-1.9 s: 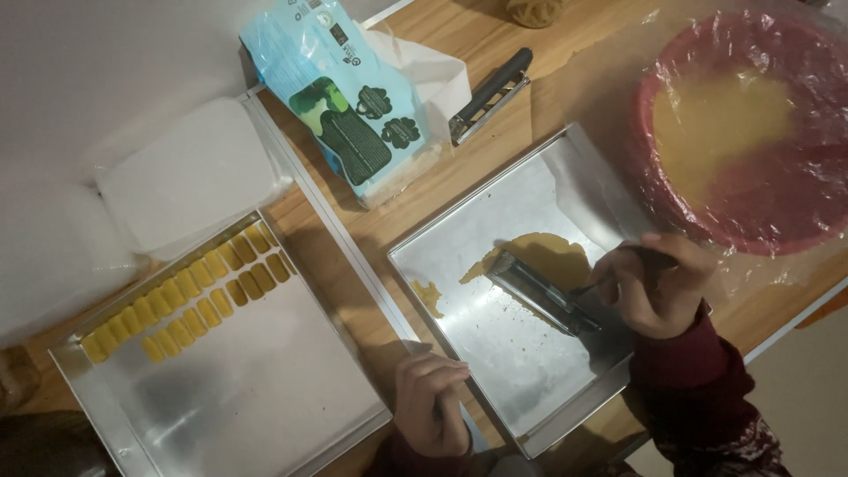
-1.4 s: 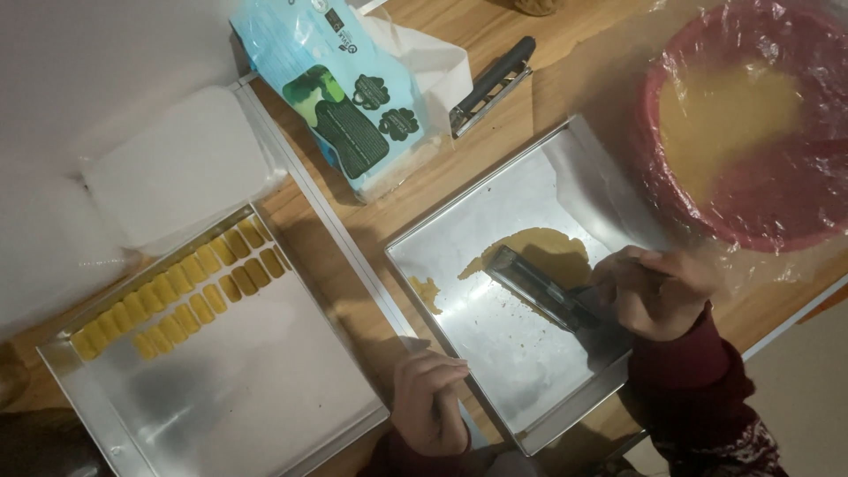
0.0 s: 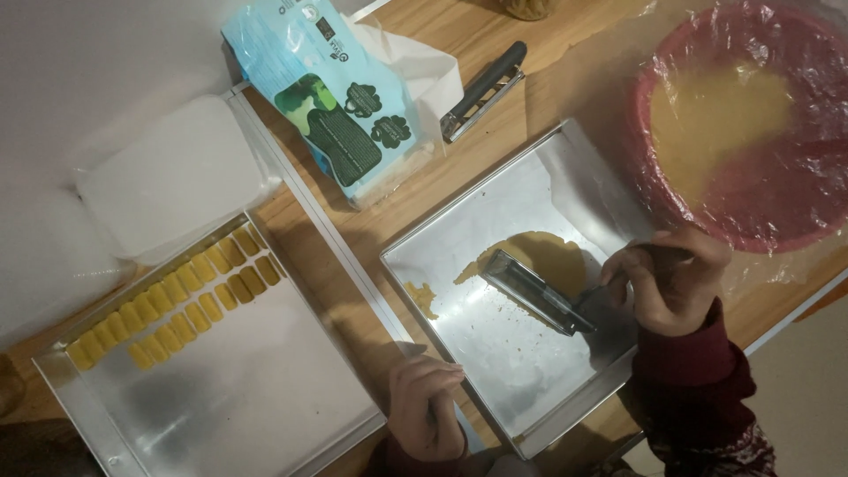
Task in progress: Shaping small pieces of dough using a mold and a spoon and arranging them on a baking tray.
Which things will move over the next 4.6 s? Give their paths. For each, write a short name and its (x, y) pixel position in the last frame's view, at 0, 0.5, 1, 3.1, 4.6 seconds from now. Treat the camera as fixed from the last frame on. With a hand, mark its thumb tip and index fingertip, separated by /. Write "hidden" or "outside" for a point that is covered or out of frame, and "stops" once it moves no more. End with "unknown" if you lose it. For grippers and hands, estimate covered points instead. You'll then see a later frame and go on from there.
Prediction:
metal spoon: (628, 269) (624, 281) (630, 276) (605, 317) (531, 285)
right hand: (637, 254)/(664, 245) (641, 265)/(664, 260) (651, 262)/(673, 251) (620, 342)/(614, 330) (531, 294)/(546, 278)

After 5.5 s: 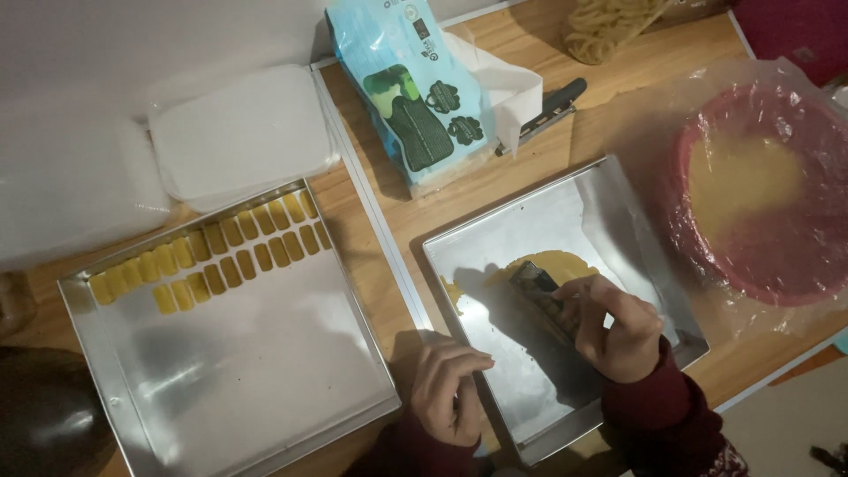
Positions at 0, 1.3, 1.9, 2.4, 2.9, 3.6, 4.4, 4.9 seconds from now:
metal spoon: (578, 297) (603, 319) (623, 333) (626, 339) (626, 341) (648, 362) (650, 370) (654, 370)
right hand: (588, 297)/(593, 289) (612, 323)/(609, 303) (622, 324)/(623, 315) (626, 339)/(632, 317) (624, 345)/(637, 316) (649, 351)/(676, 340) (638, 365)/(691, 364) (648, 380)/(689, 373)

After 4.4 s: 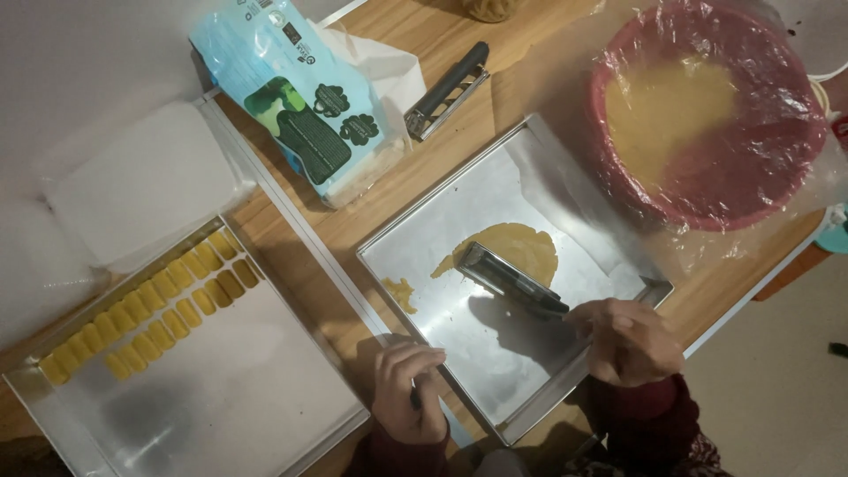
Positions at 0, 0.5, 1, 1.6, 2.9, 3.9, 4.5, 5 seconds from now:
metal spoon: (599, 331) (600, 332) (624, 347) (633, 292) (593, 284) (570, 283) (585, 305) (572, 290)
left hand: (420, 369)/(439, 359) (420, 365)/(441, 360) (432, 372)/(449, 359) (552, 335)/(561, 286) (493, 298)/(528, 267) (481, 346)/(508, 288) (474, 342)/(513, 297) (479, 347)/(509, 297)
right hand: (593, 326)/(629, 321) (601, 341)/(627, 330) (659, 346)/(712, 395) (639, 331)/(661, 297) (611, 296)/(624, 281) (589, 259)/(579, 256) (598, 282)/(597, 269) (583, 267)/(587, 256)

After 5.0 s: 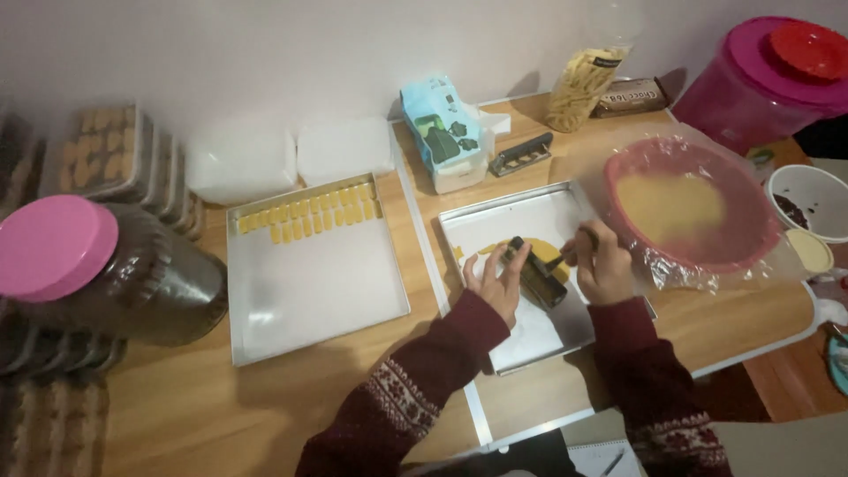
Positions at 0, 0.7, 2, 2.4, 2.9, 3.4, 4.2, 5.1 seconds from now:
metal spoon: (568, 250) (559, 235) (540, 206) (544, 212) (540, 204) (532, 207) (522, 204) (591, 218)
left hand: (497, 297)/(527, 243) (501, 303)/(535, 258) (497, 309)/(536, 253) (500, 311)/(537, 248) (503, 309)/(537, 254) (508, 302)/(535, 247) (516, 289)/(531, 248) (501, 309)/(540, 250)
right hand: (578, 236)/(581, 226) (573, 222)/(566, 222) (553, 202)/(563, 189) (553, 210)/(563, 198) (532, 210)/(560, 193) (539, 208)/(550, 192) (527, 209)/(543, 187) (613, 205)/(631, 193)

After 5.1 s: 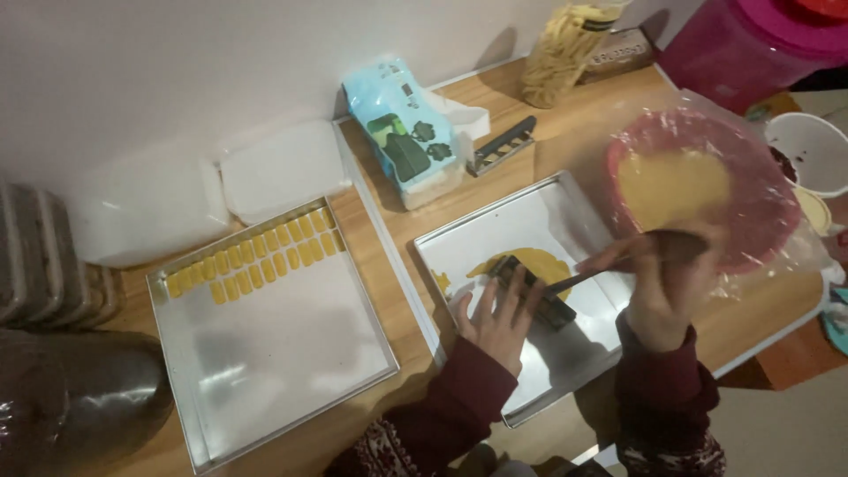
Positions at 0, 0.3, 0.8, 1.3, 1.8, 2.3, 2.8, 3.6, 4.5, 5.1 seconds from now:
black and metal dough cutter mold: (533, 293) (533, 293) (533, 293) (533, 293) (529, 292) (530, 289) (530, 289) (529, 290) (575, 223) (567, 226)
metal spoon: (612, 265) (601, 294) (502, 352) (456, 338) (457, 334) (458, 333) (459, 335) (459, 334) (457, 339) (459, 342)
left hand: (501, 344)/(540, 282) (500, 345)/(513, 337) (498, 376)/(493, 398) (462, 360)/(475, 383) (463, 353)/(472, 380) (465, 353)/(474, 382) (468, 357)/(476, 381) (467, 358)/(477, 381) (467, 360)/(476, 382) (469, 368)/(481, 386)
right hand: (637, 245)/(664, 236) (600, 283)/(588, 278) (494, 337)/(482, 320) (561, 267)/(549, 271) (524, 291)/(525, 253) (524, 289)/(521, 259) (519, 296)/(518, 254) (525, 289)/(517, 257) (582, 226)/(590, 203) (558, 220)/(567, 202)

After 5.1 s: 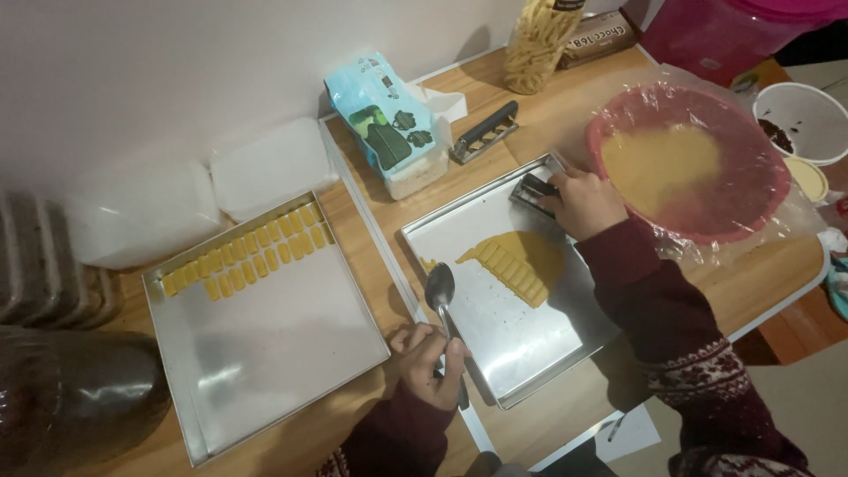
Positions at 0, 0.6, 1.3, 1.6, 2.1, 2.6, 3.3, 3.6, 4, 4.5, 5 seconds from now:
metal spoon: (445, 319) (521, 287) (579, 283) (568, 287) (560, 285) (562, 286) (567, 285) (558, 289) stops
left hand: (454, 342)/(469, 362) (526, 321)/(519, 329) (496, 301)/(514, 299) (492, 305)/(513, 302) (492, 304)/(513, 309) (492, 310)/(511, 314) stops
right hand: (544, 199)/(552, 181) (530, 279)/(525, 293) (585, 290)/(563, 266) (574, 292)/(552, 271) (560, 286)/(547, 267) (557, 285)/(548, 268) (565, 284)/(554, 268) (557, 290)/(547, 274) (557, 290)/(548, 273) (553, 281)/(547, 267) (558, 286)/(548, 268)

